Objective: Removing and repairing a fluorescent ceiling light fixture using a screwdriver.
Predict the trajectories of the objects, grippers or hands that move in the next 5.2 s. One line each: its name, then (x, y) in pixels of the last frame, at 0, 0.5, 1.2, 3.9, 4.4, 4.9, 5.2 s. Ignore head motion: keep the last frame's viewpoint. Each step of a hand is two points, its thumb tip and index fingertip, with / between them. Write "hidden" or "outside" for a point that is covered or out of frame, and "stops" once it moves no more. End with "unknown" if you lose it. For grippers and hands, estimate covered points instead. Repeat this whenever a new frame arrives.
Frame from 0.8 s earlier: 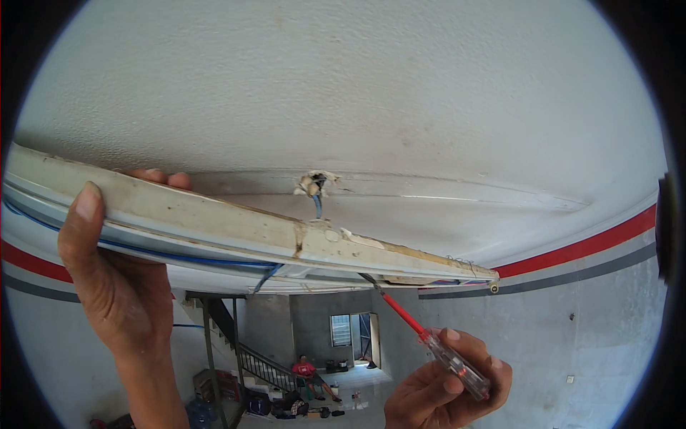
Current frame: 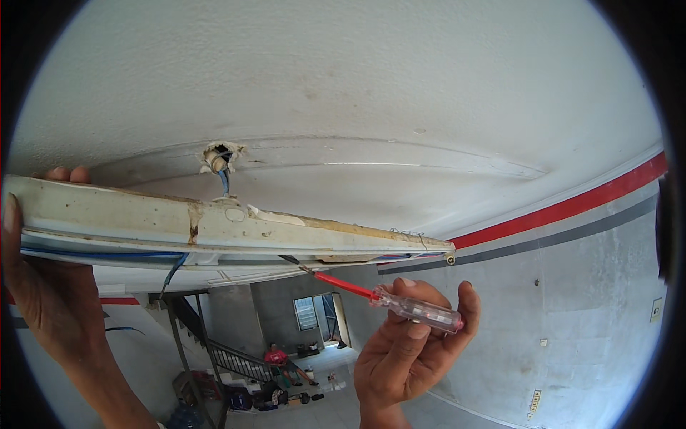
long cream fluorescent light fixture: (195, 227) (207, 225) (214, 226) hidden (175, 175) (188, 178) (176, 226)
red and clear tester screwdriver: (388, 299) (431, 314) (394, 296) (460, 395) (359, 321) (362, 303) (356, 299)
right hand: (428, 322)/(474, 278) (469, 331)/(508, 298) (434, 331)/(491, 281) (483, 366)/(483, 363) (429, 255)/(366, 260) (421, 229)/(392, 260) (413, 238)/(376, 245)

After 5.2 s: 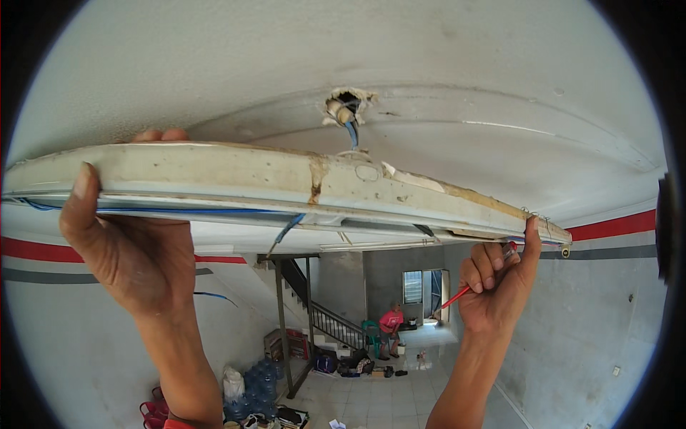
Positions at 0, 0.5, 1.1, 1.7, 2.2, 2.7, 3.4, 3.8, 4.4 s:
long cream fluorescent light fixture: (317, 191) (310, 195) (327, 191) (325, 189) (333, 193) (315, 233) (300, 239) (322, 321) (303, 352)
red and clear tester screwdriver: (479, 279) (419, 359) (410, 282) (392, 275) (443, 311) (467, 285) (462, 304) (457, 344) (402, 375)
left hand: (75, 191)/(132, 132) (78, 192)/(128, 145) (83, 185)/(144, 135) (68, 182)/(126, 135) (78, 182)/(130, 136) (97, 250)/(125, 206) (103, 240)/(131, 200) (111, 320)/(135, 275) (203, 347)/(213, 321)
right hand: (541, 222)/(506, 224) (452, 370)/(478, 309) (482, 311)/(512, 298) (467, 303)/(492, 294) (505, 300)/(510, 285) (542, 229)/(498, 216) (534, 241)/(505, 227) (532, 286)/(505, 269) (444, 334)/(427, 327)

